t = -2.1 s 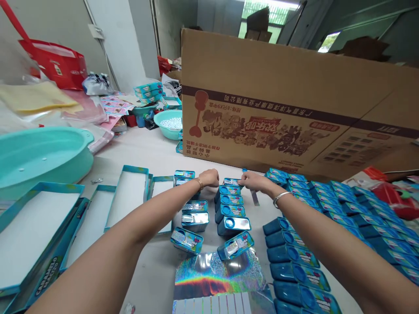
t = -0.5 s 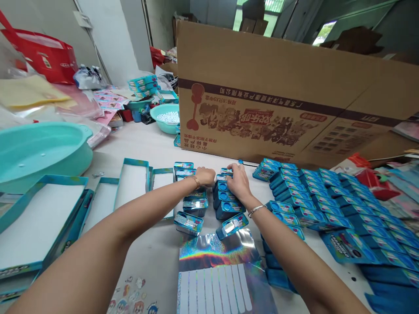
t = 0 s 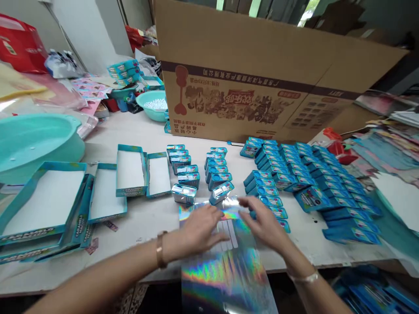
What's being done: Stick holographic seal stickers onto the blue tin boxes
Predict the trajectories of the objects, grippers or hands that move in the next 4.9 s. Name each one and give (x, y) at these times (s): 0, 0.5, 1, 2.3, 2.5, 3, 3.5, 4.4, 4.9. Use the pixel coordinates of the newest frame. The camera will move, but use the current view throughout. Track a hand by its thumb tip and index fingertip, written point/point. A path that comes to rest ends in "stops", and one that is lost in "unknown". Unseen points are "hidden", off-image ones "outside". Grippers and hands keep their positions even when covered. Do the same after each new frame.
holographic sticker sheet: (219, 262) (225, 268) (225, 269) (224, 273) (225, 273) (226, 274) (225, 273) (224, 273) (208, 245)
holographic seal sticker: hidden hidden hidden hidden hidden hidden (258, 247) (246, 226) (235, 171)
holographic seal sticker: hidden hidden hidden hidden hidden hidden hidden (239, 234) (245, 223)
left hand: (228, 231)/(225, 211) (236, 257)/(236, 213) (236, 247)/(236, 213) (236, 254)/(231, 203) (235, 254)/(232, 204) (235, 255)/(232, 204) (236, 256)/(230, 204) (238, 258)/(232, 213) (246, 240)/(241, 218)
right hand: (242, 209)/(237, 198) (246, 243)/(253, 219) (238, 222)/(229, 208) (238, 228)/(234, 216) (239, 228)/(236, 215) (242, 227)/(237, 219) (267, 250)/(258, 240) (249, 238)/(241, 228) (258, 217)/(260, 177)

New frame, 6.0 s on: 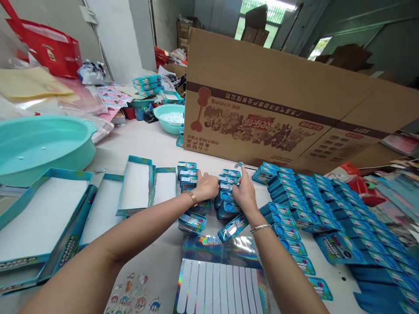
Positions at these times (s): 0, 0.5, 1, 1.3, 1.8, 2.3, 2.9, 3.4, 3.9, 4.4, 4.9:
holographic sticker sheet: (219, 286) (219, 286) (219, 286) (219, 286) (219, 286) outside outside outside outside (221, 304) (221, 304)
holographic seal sticker: (239, 165) (233, 170) (230, 191) (230, 204) (230, 206) hidden hidden hidden hidden hidden hidden
holographic seal sticker: hidden hidden hidden hidden hidden hidden hidden hidden hidden (271, 302) (231, 193)
left hand: (218, 187)/(215, 188) (239, 181)/(225, 161) (224, 193)/(220, 200) (220, 201)/(219, 206) (218, 207)/(218, 210) outside/(248, 263) (245, 299)/(242, 276) (245, 299)/(241, 277) (246, 301)/(242, 278) outside/(260, 263) (219, 193)/(218, 200)
right hand: (235, 185)/(239, 165) (246, 181)/(242, 177) (236, 190)/(240, 197) (238, 200)/(240, 206) (238, 204)/(238, 199) (267, 276)/(256, 254) (260, 285)/(250, 266) (259, 280)/(250, 267) (259, 279)/(253, 278) (301, 299)/(304, 312) (241, 196)/(242, 188)

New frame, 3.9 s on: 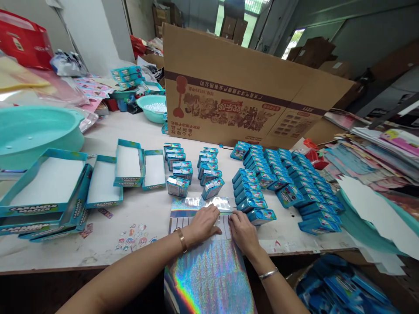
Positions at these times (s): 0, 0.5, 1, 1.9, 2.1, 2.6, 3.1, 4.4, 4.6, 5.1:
holographic sticker sheet: (207, 260) (204, 237) (204, 237) (204, 237) (204, 237) (204, 237) (204, 237) (188, 263) (180, 271) (189, 267)
blue tin box: (213, 188) (213, 188) (213, 188) (213, 188) (213, 188) (206, 179) (201, 168) stops
blue tin box: (177, 187) (177, 187) (177, 187) (177, 187) (180, 183) (184, 175) (183, 166) stops
blue tin box: (211, 176) (211, 176) (211, 176) (211, 176) (211, 176) (208, 169) (201, 160) stops
blue tin box: (183, 174) (183, 174) hidden hidden hidden (185, 165) (184, 157) stops
holographic seal sticker: hidden (231, 217) (207, 160) (208, 165) hidden hidden hidden hidden hidden hidden
left hand: (222, 233)/(219, 221) (230, 236)/(230, 204) (198, 161)/(198, 167) (197, 165)/(198, 162) (191, 175)/(187, 153) (188, 181)/(178, 163) (185, 178)/(170, 160) (176, 249)/(177, 229) (161, 260)/(165, 244) (167, 231)/(164, 229)
right hand: (232, 220)/(228, 221) (245, 206)/(248, 214) (215, 160)/(216, 156) (218, 163)/(217, 156) (222, 181)/(230, 164) (204, 187)/(209, 175) unknown

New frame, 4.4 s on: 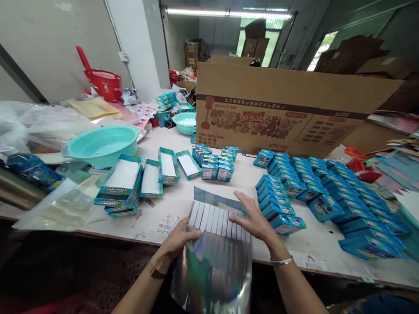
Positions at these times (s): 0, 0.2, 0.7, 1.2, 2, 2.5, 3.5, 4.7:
holographic sticker sheet: (215, 251) (208, 253) (216, 255) (214, 242) (212, 231) (214, 230) (207, 230) (208, 227)
blue tin box: (225, 173) (225, 173) (225, 173) (225, 173) (223, 171) (218, 179) (241, 216) (241, 216)
left hand: (205, 233)/(205, 220) (195, 237)/(197, 229) (197, 220)/(194, 220) (194, 214)/(192, 208) (193, 211)/(192, 211) (193, 209)/(193, 209) (191, 208)/(190, 209) (192, 206)/(193, 208)
right hand: (229, 218)/(231, 198) (218, 224)/(213, 221) (210, 242)/(203, 214) (210, 226)/(213, 227) (209, 174)/(206, 166) (219, 182)/(220, 173) (185, 202)/(182, 202) (188, 201)/(183, 201)

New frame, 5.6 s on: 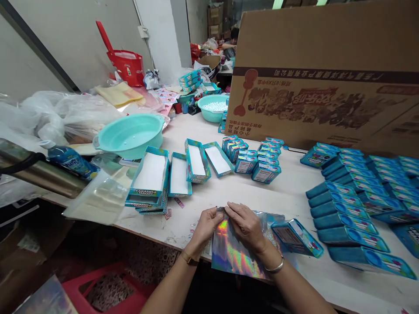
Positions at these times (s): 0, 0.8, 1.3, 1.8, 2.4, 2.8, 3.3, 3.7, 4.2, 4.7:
holographic seal sticker: hidden hidden (232, 216) (222, 186) (212, 195) (216, 199) (214, 197) (216, 199) (216, 198) (219, 200)
left hand: (229, 215)/(228, 217) (233, 222)/(231, 218) (232, 221)/(230, 218) (229, 222)/(223, 221) (229, 222)/(220, 223) (230, 222)/(223, 222) (230, 221)/(221, 223) (230, 221)/(225, 222) (229, 222)/(225, 222) (228, 227)/(228, 221)
right hand: (231, 216)/(222, 208) (236, 216)/(228, 210) (242, 229)/(233, 226) (228, 213)/(220, 194) (223, 213)/(217, 198) (223, 214)/(218, 202) (223, 213)/(219, 201) (225, 216)/(221, 205) (223, 214)/(219, 200) (227, 216)/(222, 205)

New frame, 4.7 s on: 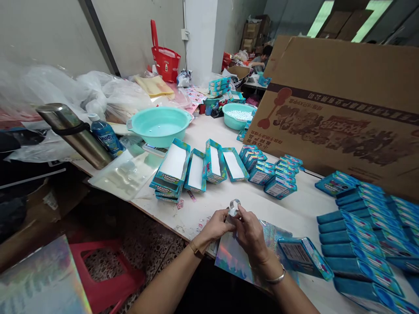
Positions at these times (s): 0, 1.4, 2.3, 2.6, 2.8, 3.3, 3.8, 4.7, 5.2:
holographic seal sticker: (235, 202) (245, 192) hidden hidden hidden outside outside outside (375, 268)
holographic seal sticker: hidden (236, 205) outside outside outside (409, 307) (391, 298) outside outside
left hand: (238, 230)/(239, 224) (241, 232)/(240, 219) outside outside/(385, 306) outside (386, 290)/(378, 306) (374, 285)/(360, 293) (411, 278)/(400, 290) (354, 257)/(350, 265)
right hand: (239, 219)/(239, 207) (249, 221)/(254, 204) outside outside outside outside outside outside (402, 278)/outside

